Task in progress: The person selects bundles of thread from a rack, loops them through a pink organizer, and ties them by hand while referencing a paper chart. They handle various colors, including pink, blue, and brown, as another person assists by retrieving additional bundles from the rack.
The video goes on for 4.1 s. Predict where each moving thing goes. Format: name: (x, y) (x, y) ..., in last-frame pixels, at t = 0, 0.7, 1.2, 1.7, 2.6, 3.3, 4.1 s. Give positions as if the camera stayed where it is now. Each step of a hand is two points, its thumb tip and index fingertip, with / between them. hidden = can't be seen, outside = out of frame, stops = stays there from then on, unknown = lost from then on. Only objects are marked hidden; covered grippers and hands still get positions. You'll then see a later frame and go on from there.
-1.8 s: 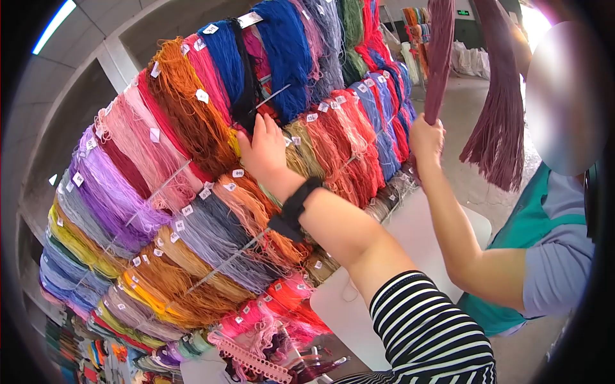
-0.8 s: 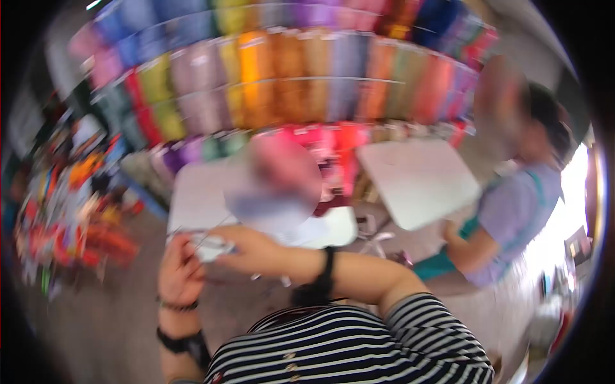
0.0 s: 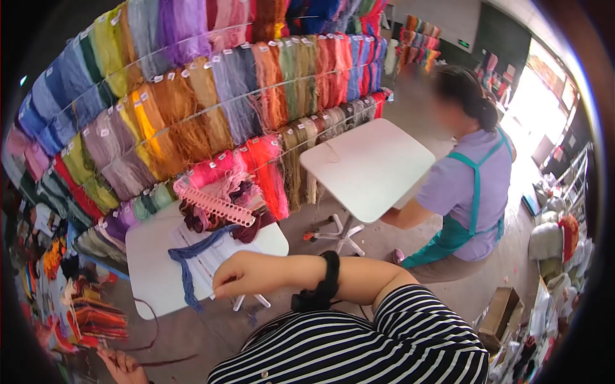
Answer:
thin mauve thread bundle: (135, 361) outside outside outside (165, 383) outside (217, 369)
left hand: (98, 355)/(100, 349) outside outside outside (136, 369)/(149, 367) outside (182, 350)/(190, 353)
right hand: (222, 295)/(223, 293) (305, 112)/(298, 114) (188, 219)/(192, 223) (100, 383)/(101, 377) (67, 243)/(71, 238) (194, 302)/(197, 299) (215, 321)/(226, 329)

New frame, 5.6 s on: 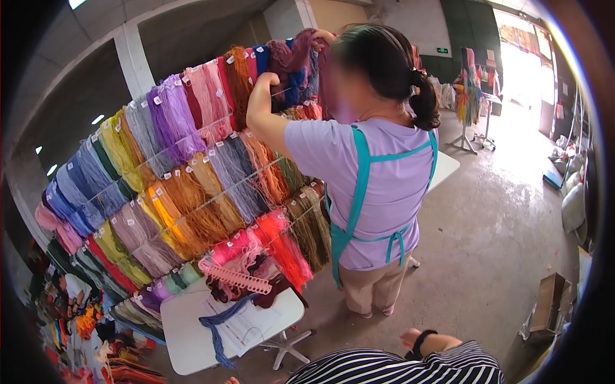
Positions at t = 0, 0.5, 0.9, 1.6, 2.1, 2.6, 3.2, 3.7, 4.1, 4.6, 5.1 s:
thin mauve thread bundle: hidden hidden (263, 376) outside outside outside outside outside (239, 383) (183, 320) (200, 357)
left hand: (227, 381)/outside (240, 370)/(248, 376) (241, 375)/(247, 379) (245, 374)/(249, 377) (249, 376)/(252, 380) (247, 379)/(250, 382) (251, 380)/(253, 383) (250, 379)/(252, 381) (211, 369)/(213, 370) (156, 295)/(157, 293) (176, 343)/(179, 345)
right hand: (402, 346)/(406, 348) (398, 347)/(397, 345) (405, 350)/(405, 349) (399, 346)/(400, 346) (397, 348)/(397, 349) (396, 349)/(398, 347) (398, 350)/(400, 348) (401, 348)/(400, 346) (380, 327)/(379, 324) (191, 358)/(172, 340) (284, 321)/(279, 307)

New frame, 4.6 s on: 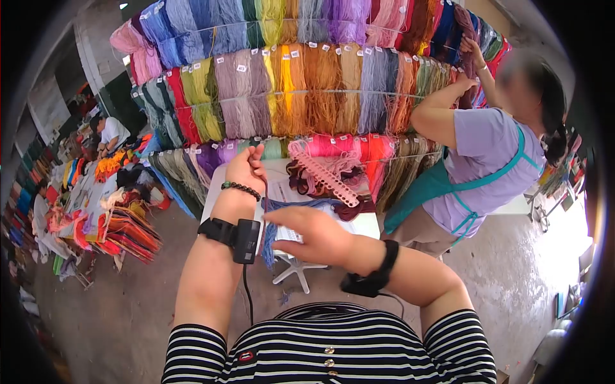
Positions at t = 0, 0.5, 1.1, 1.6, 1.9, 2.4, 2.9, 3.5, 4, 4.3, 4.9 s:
thin mauve thread bundle: (264, 192) (238, 240) (240, 245) (243, 239) (243, 238) (242, 240) (238, 244) stops
left hand: (248, 149)/(251, 148) (219, 215)/(223, 219) (228, 213)/(231, 218) (234, 210)/(235, 216) (235, 210)/(235, 217) (233, 210)/(236, 217) (227, 214)/(230, 219) stops
right hand: (282, 243)/(273, 209) (366, 243)/(368, 227) (375, 248)/(370, 230) stops

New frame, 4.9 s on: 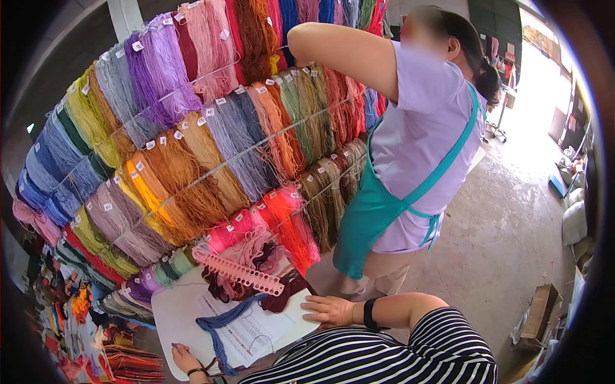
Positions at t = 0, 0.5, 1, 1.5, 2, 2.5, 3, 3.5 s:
thin mauve thread bundle: (204, 366) (203, 366) (203, 366) (203, 366) (203, 365) (203, 366) (204, 366) (185, 370)
left hand: (178, 346)/(183, 348) (178, 346)/(183, 348) (178, 346)/(183, 349) (178, 346)/(183, 348) (178, 346)/(183, 348) (178, 345)/(183, 348) (177, 345)/(182, 348) (153, 363)/(159, 362)
right hand: (321, 327)/(305, 316) (321, 327)/(306, 316) (321, 328)/(305, 317) (321, 328)/(306, 317) (322, 328)/(306, 316) (321, 328)/(305, 316) (303, 284)/(298, 273) (257, 289)/(258, 271)

